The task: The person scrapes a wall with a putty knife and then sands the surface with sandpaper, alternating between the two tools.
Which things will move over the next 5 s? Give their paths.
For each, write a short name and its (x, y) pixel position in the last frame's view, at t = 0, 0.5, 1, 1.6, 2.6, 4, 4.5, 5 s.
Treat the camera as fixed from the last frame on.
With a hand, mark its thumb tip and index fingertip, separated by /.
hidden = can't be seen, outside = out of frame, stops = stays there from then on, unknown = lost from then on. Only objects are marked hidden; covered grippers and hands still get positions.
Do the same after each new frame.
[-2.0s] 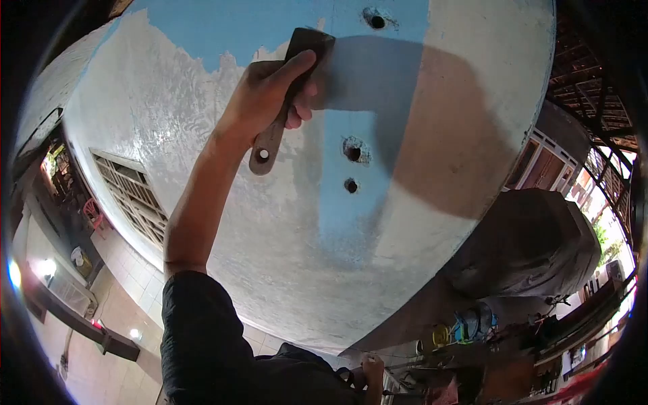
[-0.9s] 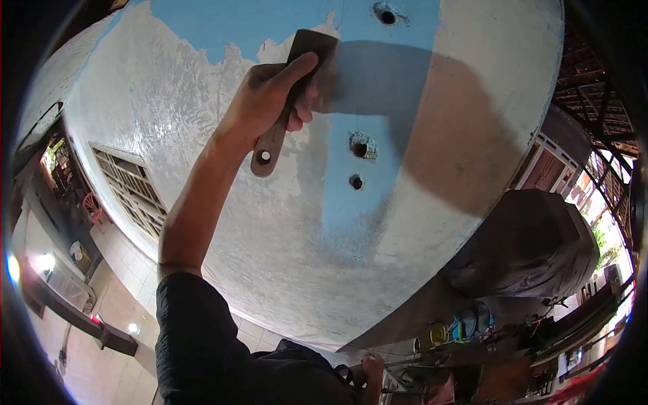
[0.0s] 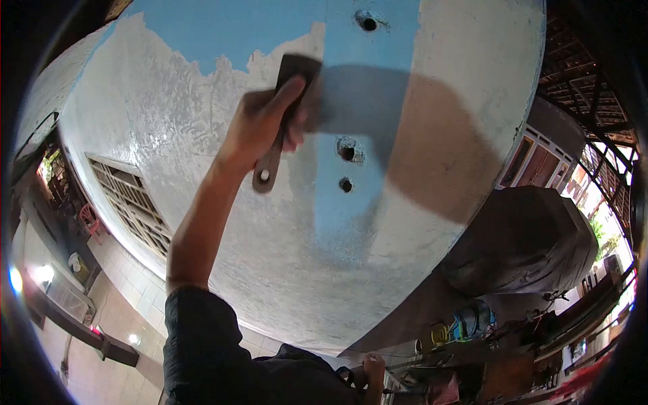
dark putty knife with brown handle: (282, 119) (279, 124) (285, 192) (298, 198) (304, 208) (317, 222) (320, 208) (320, 225)
curled brown sandpaper sheet: hidden hidden hidden (374, 362) (371, 375) (301, 307) (309, 298) (309, 310)
left hand: (300, 77)/(300, 113) (298, 87)/(297, 122) (302, 162)/(300, 193) (308, 166)/(311, 199) (316, 189)/(319, 210) (321, 192)/(329, 219) (316, 175)/(333, 205) (319, 194)/(333, 222)
right hand: (365, 356)/(367, 355) (365, 357)/(367, 356) (364, 359)/(367, 358) (364, 357)/(369, 356) (356, 365)/(370, 362) (322, 252)/(311, 249) (325, 240)/(318, 238) (318, 255)/(313, 240)

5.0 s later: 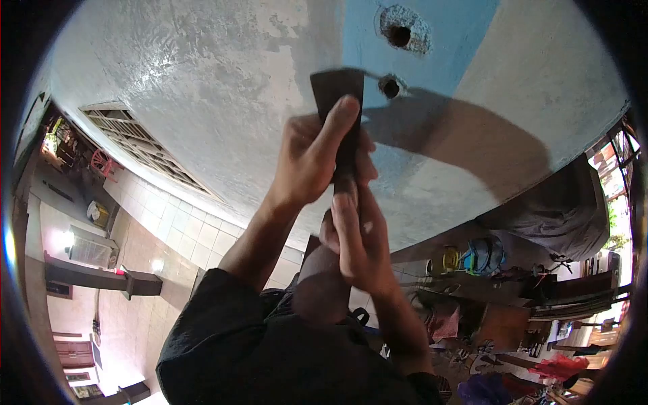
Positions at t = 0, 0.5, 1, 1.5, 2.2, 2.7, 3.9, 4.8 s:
curled brown sandpaper sheet: (322, 280) (307, 268) (314, 277) (316, 273) (318, 281) (322, 274) (317, 280) (316, 280)
left hand: (346, 100)/(366, 146) (346, 89)/(361, 142) (353, 105)/(368, 151) (355, 81)/(371, 131) (349, 103)/(364, 147) (348, 85)/(366, 132) (347, 104)/(363, 149) (347, 113)/(362, 155)
right hand: (340, 200)/(333, 168) (331, 188)/(326, 159) (336, 199)/(338, 177) (342, 190)/(340, 161) (344, 201)/(343, 168) (343, 185)/(340, 157) (342, 198)/(337, 177) (342, 198)/(341, 174)

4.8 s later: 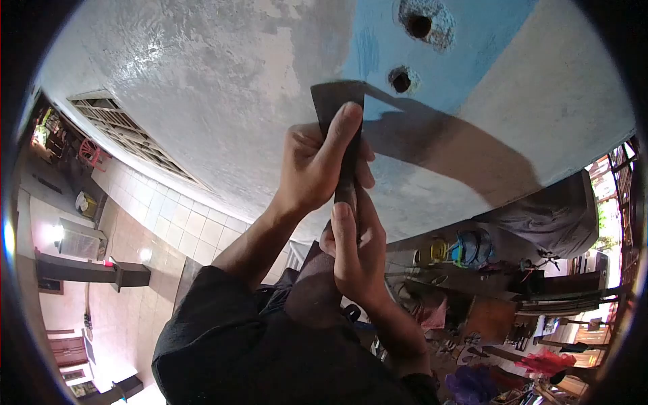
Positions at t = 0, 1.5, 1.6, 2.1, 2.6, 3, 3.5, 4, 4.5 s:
dark putty knife with brown handle: (347, 160) (346, 138) (347, 156) (347, 158) (346, 161) (338, 163) (358, 184) (359, 202) (368, 181)
curled brown sandpaper sheet: (314, 288) (323, 277) (320, 280) (317, 283) (319, 281) (319, 285) (326, 279) (323, 281) (329, 270)
left hand: (354, 107)/(367, 153) (345, 77)/(366, 129) (347, 104)/(365, 149) (347, 98)/(364, 148) (347, 108)/(365, 156) (340, 101)/(355, 144) (362, 142)/(373, 181) (367, 162)/(371, 197) (375, 136)/(385, 180)
right hand: (343, 201)/(341, 172) (338, 200)/(336, 173) (340, 199)/(335, 175) (337, 208)/(339, 176) (341, 206)/(352, 165) (334, 212)/(336, 176) (351, 224)/(362, 190) (348, 230)/(361, 204) (358, 223)/(371, 190)

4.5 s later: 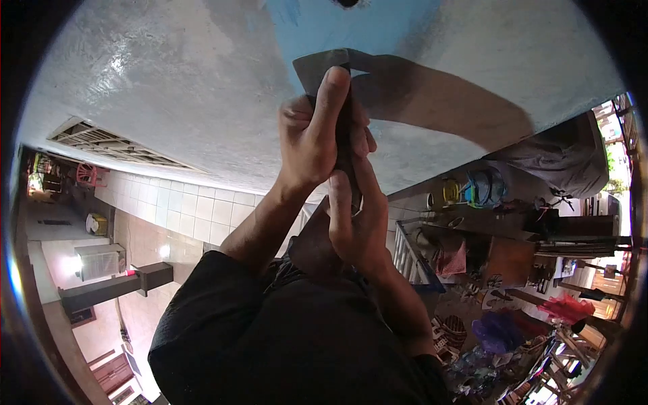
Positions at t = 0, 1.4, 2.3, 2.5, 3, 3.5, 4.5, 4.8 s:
dark putty knife with brown handle: (341, 130) (365, 132) (407, 126) (392, 144) (378, 126) (374, 152) (349, 141) (342, 137)
curled brown sandpaper sheet: (316, 243) (325, 238) (343, 237) (342, 245) (329, 239) (331, 250) (314, 243) (308, 243)
left hand: (332, 71)/(361, 124) (359, 72)/(382, 129) (406, 67)/(422, 130) (375, 103)/(409, 145) (353, 82)/(390, 141) (358, 97)/(386, 150) (332, 94)/(360, 142) (326, 89)/(355, 139)
right hand: (341, 181)/(351, 139) (355, 183)/(371, 142) (387, 181)/(403, 148) (379, 189)/(394, 153) (364, 188)/(375, 168) (359, 193)/(369, 171) (333, 189)/(351, 156) (327, 184)/(349, 147)

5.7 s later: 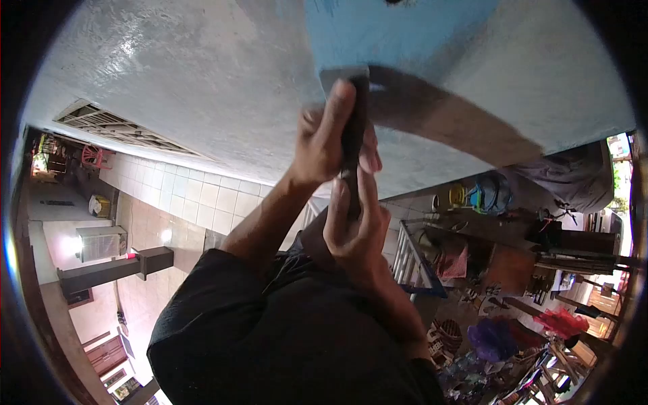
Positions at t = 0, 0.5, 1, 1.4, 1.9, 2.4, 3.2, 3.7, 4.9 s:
dark putty knife with brown handle: (353, 136) (351, 149) (347, 128) (356, 150) (359, 135) (353, 149) (424, 257) (420, 229) (433, 218)
curled brown sandpaper sheet: (317, 239) (318, 247) (314, 234) (318, 246) (321, 240) (318, 254) (448, 253) (419, 206) (317, 156)
left hand: (335, 85)/(367, 143) (334, 98)/(364, 153) (323, 72)/(364, 130) (343, 95)/(368, 152) (343, 77)/(378, 138) (342, 85)/(368, 138) (435, 261)/(422, 272) (433, 234)/(434, 229) (342, 212)/(348, 165)
right hand: (335, 192)/(357, 160) (333, 192)/(368, 150) (334, 182)/(356, 148) (340, 194)/(360, 162) (344, 188)/(365, 155) (339, 188)/(360, 158) (482, 247)/(488, 233) (378, 260)/(420, 240) (424, 224)/(419, 214)

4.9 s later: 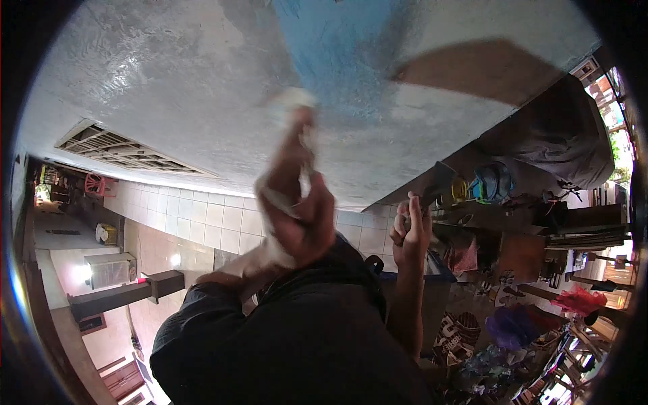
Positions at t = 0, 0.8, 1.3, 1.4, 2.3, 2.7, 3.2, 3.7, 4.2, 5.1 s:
dark putty knife with brown handle: (425, 194) (396, 214) (385, 228) stops
curled brown sandpaper sheet: (297, 127) (289, 65) (304, 100) (287, 71) (318, 89) (328, 89) (323, 80) (318, 71) (318, 92) (292, 49)
left hand: (326, 176)/(322, 129) (341, 87)/(302, 42) (348, 120)/(317, 83) (343, 98)/(304, 56) (367, 111)/(337, 69) (375, 113)/(354, 69) unknown
right hand: (417, 201)/(412, 194) (385, 218)/(385, 222) (376, 233)/(375, 237) stops

